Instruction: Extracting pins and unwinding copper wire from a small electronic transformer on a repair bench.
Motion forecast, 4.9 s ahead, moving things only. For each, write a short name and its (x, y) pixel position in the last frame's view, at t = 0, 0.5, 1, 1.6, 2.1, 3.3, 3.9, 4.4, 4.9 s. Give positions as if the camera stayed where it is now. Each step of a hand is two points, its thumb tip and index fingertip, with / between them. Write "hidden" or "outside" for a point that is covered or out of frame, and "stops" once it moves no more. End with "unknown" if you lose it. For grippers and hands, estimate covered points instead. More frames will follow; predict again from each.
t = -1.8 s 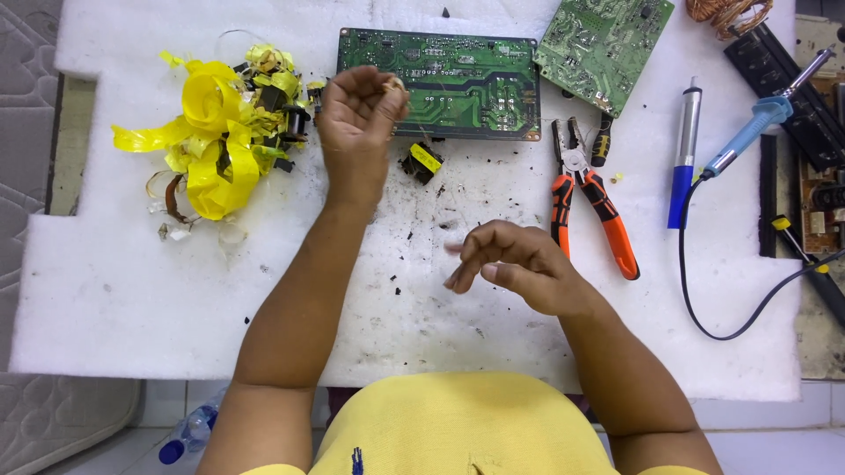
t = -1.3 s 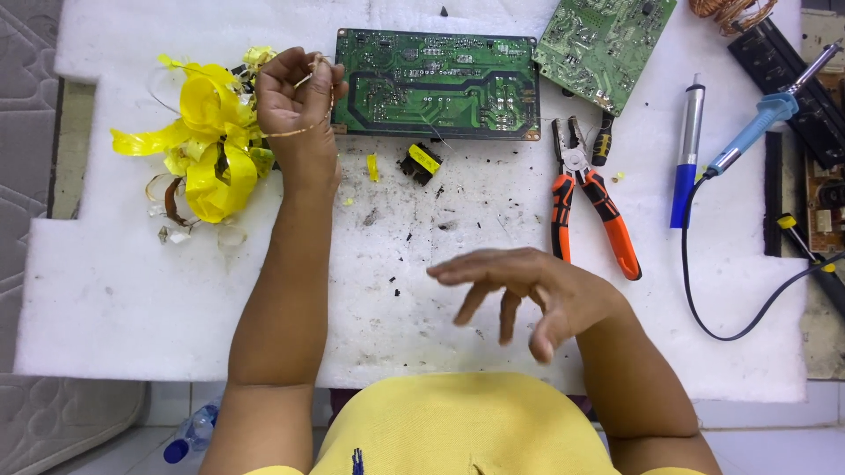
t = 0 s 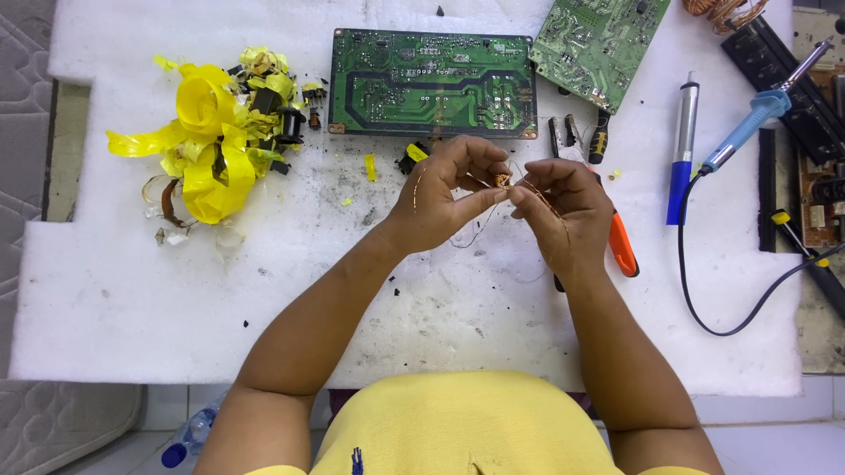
small copper-wound toroidal coil: (503, 179) (515, 179) (491, 157) (415, 98) (383, 86) (358, 71) (508, 184) stops
left hand: (505, 195)/(503, 157) (512, 190)/(507, 159) (491, 168)/(482, 139) (419, 109)/(402, 87) (392, 91)/(370, 75) (372, 80)/(347, 67) (510, 196)/(508, 165) (503, 194)/(503, 167) (511, 199)/(511, 172)
right hand: (511, 192)/(528, 170) (504, 207)/(520, 211) (516, 196)/(508, 187) (569, 208)/(529, 216) (604, 218)/(594, 192) (731, 156)/(617, 147) (524, 187)/(530, 181) (551, 171)/(558, 169) (512, 182)/(516, 191)

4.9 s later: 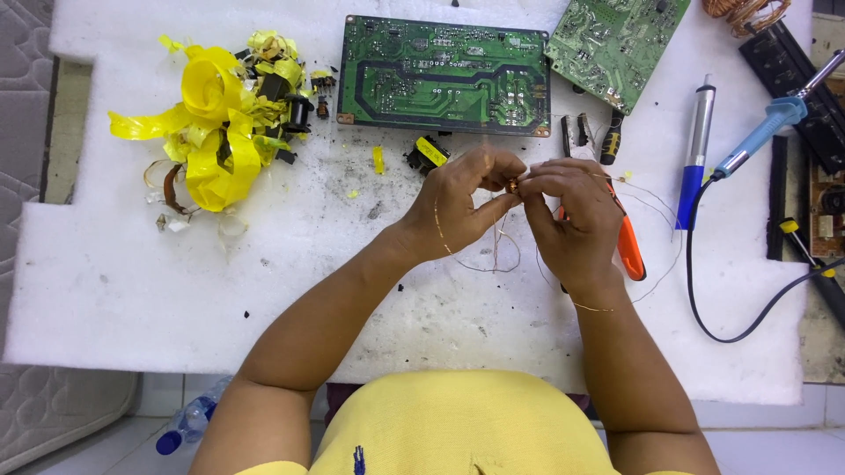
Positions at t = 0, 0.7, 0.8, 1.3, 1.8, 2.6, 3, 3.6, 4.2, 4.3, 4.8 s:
small copper-wound toroidal coil: (512, 186) (501, 150) (472, 125) (365, 64) (440, 103) (511, 175) (510, 182) (514, 176) (402, 80) (382, 70) (374, 70)
left hand: (518, 197)/(520, 169) (501, 160)/(495, 134) (473, 136)/(465, 111) (373, 72)/(347, 54) (444, 115)/(426, 87) (513, 189)/(513, 145) (509, 195)/(514, 156) (516, 187)/(511, 148) (410, 92)/(392, 78) (392, 79)/(367, 63) (387, 78)/(362, 60)
right hand: (521, 179)/(524, 189) (522, 224)/(527, 213) (523, 242)/(514, 239) (616, 214)/(583, 153) (560, 171)/(521, 179) (557, 178)/(558, 175) (527, 185)/(524, 182) (525, 185)/(519, 184) (518, 218)/(518, 245) (551, 207)/(539, 239) (803, 276)/(640, 120)

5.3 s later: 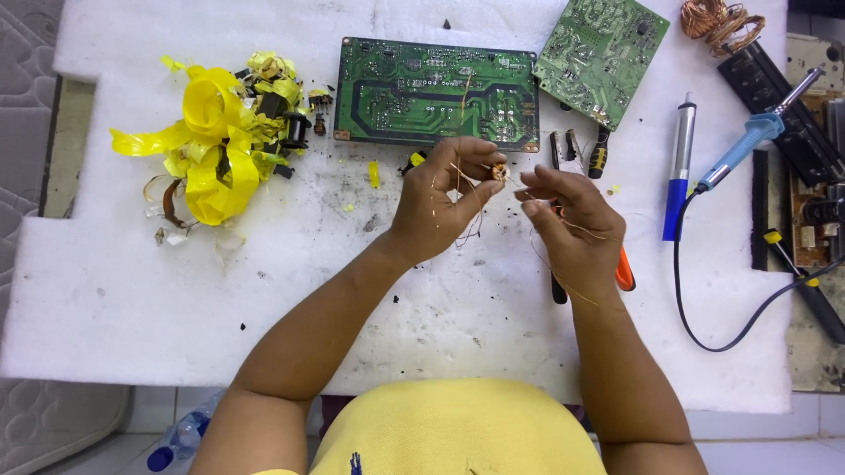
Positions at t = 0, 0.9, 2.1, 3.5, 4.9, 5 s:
small copper-wound toroidal coil: (499, 173) (509, 192) (380, 88) (511, 199) (353, 76) (357, 79)
left hand: (501, 185)/(490, 149) (512, 207)/(513, 172) (388, 96)/(364, 78) (514, 212)/(514, 180) (361, 83)/(341, 74) (365, 84)/(346, 74)
right hand: (524, 204)/(538, 172) (518, 200)/(520, 197) (761, 254)/(599, 147) (523, 199)/(523, 198) (670, 262)/(654, 179) (783, 291)/(638, 149)

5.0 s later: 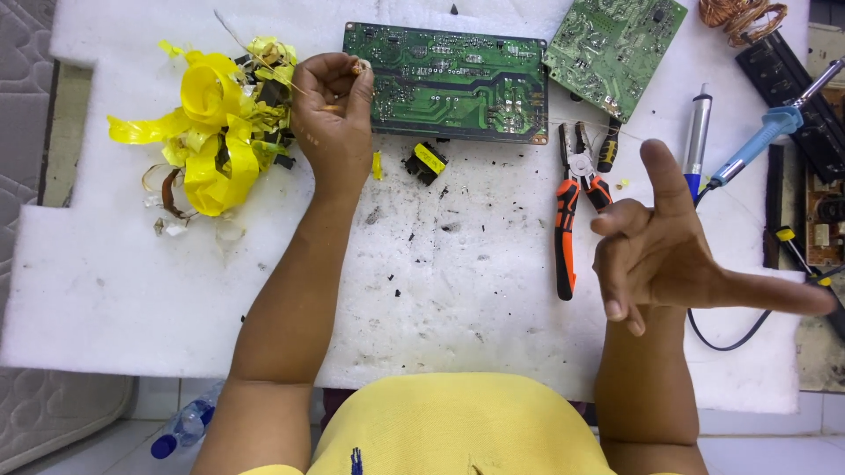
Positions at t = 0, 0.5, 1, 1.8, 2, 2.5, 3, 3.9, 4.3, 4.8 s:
small copper-wound toroidal coil: (360, 67) (496, 153) (510, 178) (511, 192) (508, 190) (512, 185) (462, 122) (398, 79) (506, 166) (514, 196)
left hand: (369, 73)/(349, 62) (497, 165)/(482, 133) (511, 190)/(508, 159) (514, 205)/(514, 172) (511, 204)/(511, 171) (512, 196)/(510, 164) (462, 129)/(454, 114) (406, 90)/(386, 75) (506, 178)/(497, 149) (517, 207)/(518, 182)
right hand: (804, 297)/(656, 144) (515, 218)/(528, 168) (517, 210)/(513, 205) (535, 209)/(533, 195) (540, 206)/(538, 197) (524, 200)/(526, 193) (502, 241)/(521, 253) (668, 240)/(585, 221) (504, 219)/(525, 179) (529, 193)/(529, 189)

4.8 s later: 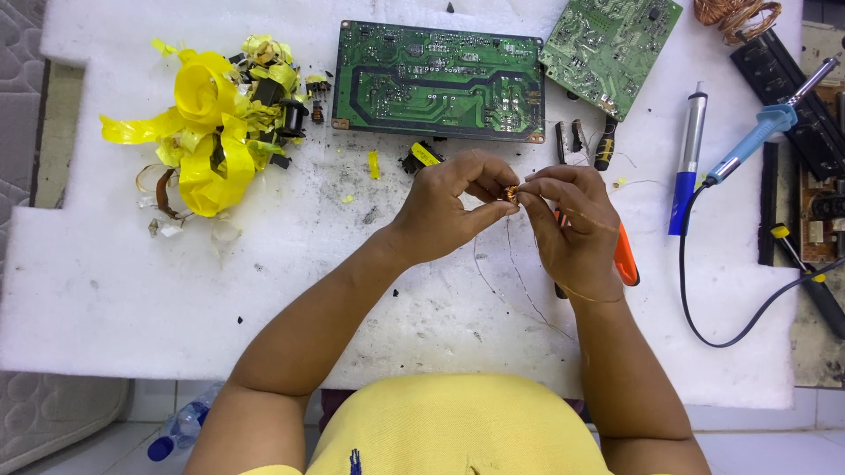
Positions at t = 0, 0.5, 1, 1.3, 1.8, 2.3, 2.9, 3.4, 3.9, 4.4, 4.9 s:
small copper-wound toroidal coil: (510, 194) (503, 190) (482, 147) (355, 64) (336, 62) (494, 156) (493, 165) (503, 182) (505, 193) stops
left hand: (513, 205)/(514, 180) (505, 202)/(506, 174) (485, 157)/(477, 134) (365, 70)/(342, 62) (348, 65)/(324, 55) (498, 170)/(485, 140) (493, 177)/(488, 143) (500, 194)/(500, 163) (504, 205)/(509, 177) stops
right hand: (525, 191)/(525, 187) (521, 194)/(520, 192) (516, 217)/(524, 229) (594, 230)/(576, 259) (820, 291)/(643, 166) (487, 240)/(536, 157) (538, 212)/(531, 198) (515, 207)/(505, 204) (543, 189)/(540, 182) (514, 199)/(513, 196) (539, 186)/(533, 191)

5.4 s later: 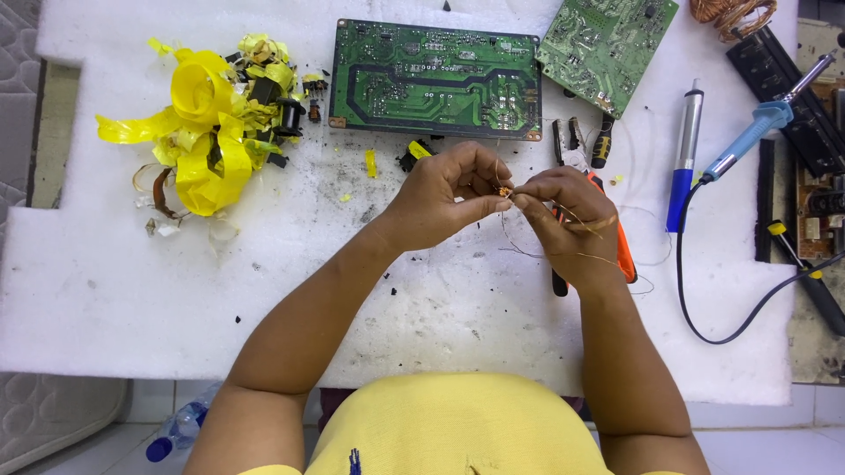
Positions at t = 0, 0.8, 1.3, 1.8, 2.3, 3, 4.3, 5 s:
small copper-wound toroidal coil: (506, 193) (494, 163) (504, 171) (465, 125) (331, 49) (467, 128) (509, 181) (511, 186)
left hand: (504, 202)/(506, 176) (493, 171)/(485, 150) (504, 181)/(492, 158) (461, 134)/(452, 122) (337, 57)/(315, 49) (473, 138)/(453, 120) (512, 192)/(517, 174) (515, 193)/(519, 177)
right hand: (517, 196)/(518, 193) (522, 246)/(511, 199) (514, 189)/(521, 186) (501, 236)/(509, 238) (670, 347)/(526, 302) (504, 219)/(492, 183) (539, 184)/(539, 178) (538, 185)/(537, 185)

